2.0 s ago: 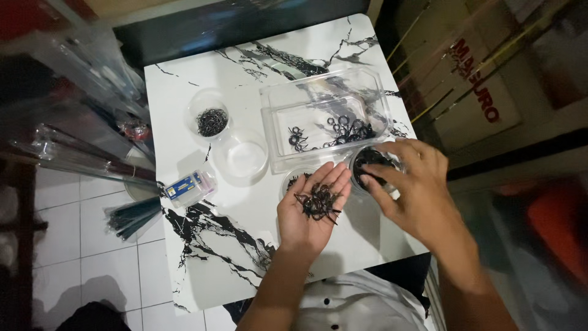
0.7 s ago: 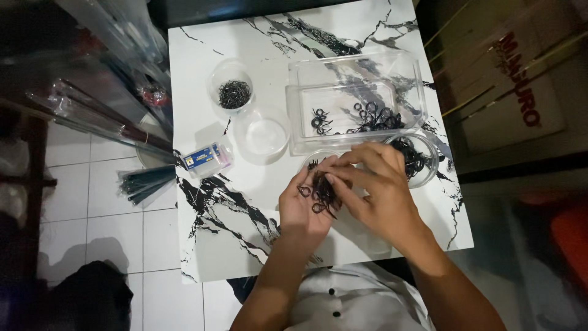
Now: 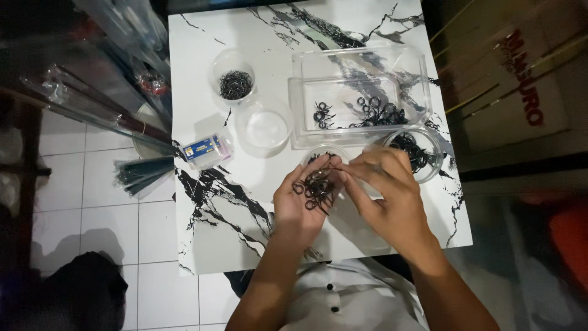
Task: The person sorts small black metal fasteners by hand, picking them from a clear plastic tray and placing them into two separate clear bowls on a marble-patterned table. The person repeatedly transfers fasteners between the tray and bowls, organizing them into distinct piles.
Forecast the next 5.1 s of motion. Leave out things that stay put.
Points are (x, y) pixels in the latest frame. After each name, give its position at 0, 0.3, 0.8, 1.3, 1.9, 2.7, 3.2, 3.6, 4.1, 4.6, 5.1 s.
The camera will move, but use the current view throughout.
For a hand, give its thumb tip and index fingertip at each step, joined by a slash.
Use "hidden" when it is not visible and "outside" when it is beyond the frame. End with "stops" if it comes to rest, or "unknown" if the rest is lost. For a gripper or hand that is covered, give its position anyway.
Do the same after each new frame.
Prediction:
bunch of small black ring fasteners: (314, 188) (303, 194) (298, 194) (299, 187) (319, 182) (334, 178) (331, 174) (335, 173) (338, 179) (300, 188) (288, 188)
left hand: (301, 166)/(325, 157) (288, 172)/(312, 161) (284, 170)/(308, 158) (282, 168)/(301, 151) (305, 159)/(328, 143) (324, 154)/(348, 139) (320, 152)/(342, 136) (325, 151)/(346, 137) (328, 154)/(352, 142) (286, 168)/(307, 154) (275, 170)/(297, 154)
right hand: (343, 178)/(339, 170) (331, 181)/(332, 168) (333, 174)/(333, 167) (317, 199)/(318, 193) (373, 198)/(372, 189) (353, 207)/(358, 187) (361, 191)/(360, 184) (410, 177)/(415, 165) (362, 197)/(366, 169) (326, 186)/(328, 183) (329, 187)/(322, 186)

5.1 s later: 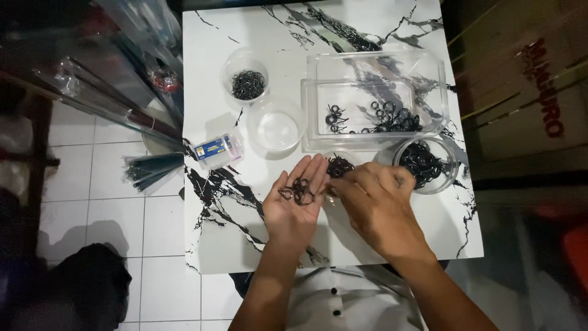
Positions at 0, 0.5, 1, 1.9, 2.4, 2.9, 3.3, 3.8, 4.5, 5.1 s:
left hand: (285, 173)/(308, 158) (287, 172)/(310, 155) (287, 170)/(309, 155) (287, 171)/(311, 154) (286, 171)/(309, 154) (285, 168)/(307, 151) (290, 170)/(312, 154) (297, 170)/(318, 151) (291, 170)/(313, 151) (300, 170)/(323, 154)
right hand: (340, 194)/(334, 192) (316, 206)/(316, 199) (330, 193)/(329, 184) (310, 202)/(316, 199) (337, 185)/(339, 186) (332, 195)/(325, 185) (324, 184)/(326, 172) (320, 187)/(324, 184) (314, 200)/(317, 195) (307, 192)/(309, 184)

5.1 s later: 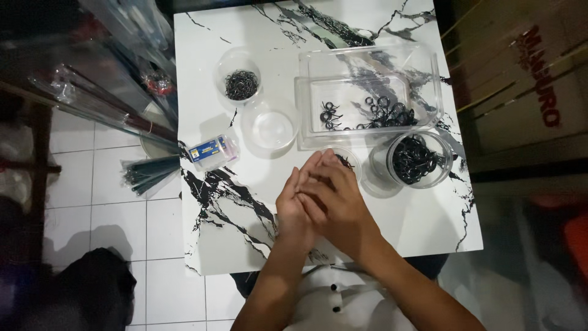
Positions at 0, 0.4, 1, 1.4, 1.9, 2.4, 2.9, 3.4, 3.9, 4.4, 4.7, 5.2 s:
clump of black ring fasteners: (390, 114) (390, 114) (390, 114) (373, 115) (372, 121) (369, 123) (369, 125) (369, 123) (372, 114) (370, 120) (374, 116) (388, 84)
left hand: (295, 168)/(319, 151) (281, 161)/(302, 146) (342, 120)/(345, 109) (358, 111)/(357, 100) (354, 108)/(353, 101) (349, 112)/(350, 103) (350, 107)/(352, 99) (355, 104)/(354, 99) (352, 105)/(352, 101) (352, 109)/(351, 103) (352, 104)/(352, 101) (356, 79)/(361, 74)
right hand: (303, 190)/(304, 182) (335, 199)/(341, 169) (398, 94)/(390, 84) (371, 133)/(368, 102) (391, 127)/(377, 106) (382, 132)/(372, 112) (390, 121)/(368, 115) (380, 129)/(371, 123) (366, 127)/(373, 126) (371, 131)/(371, 124) (374, 129)/(373, 121) (380, 97)/(381, 93)

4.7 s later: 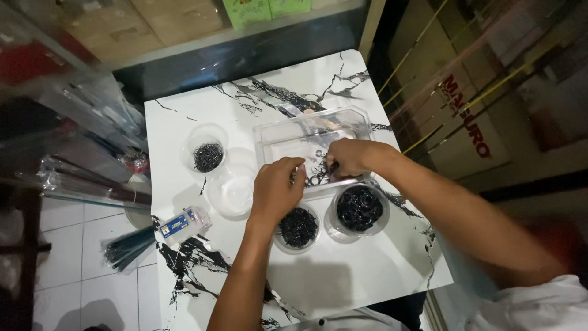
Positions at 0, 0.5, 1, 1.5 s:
clump of black ring fasteners: (332, 167) (332, 143) (301, 142) (297, 156)
left hand: (302, 167)/(304, 162) (301, 146)/(306, 140) (288, 131)/(295, 137) (288, 139)/(301, 129)
right hand: (332, 180)/(332, 172) (326, 157)/(328, 152) (295, 152)/(292, 142) (306, 153)/(291, 150)

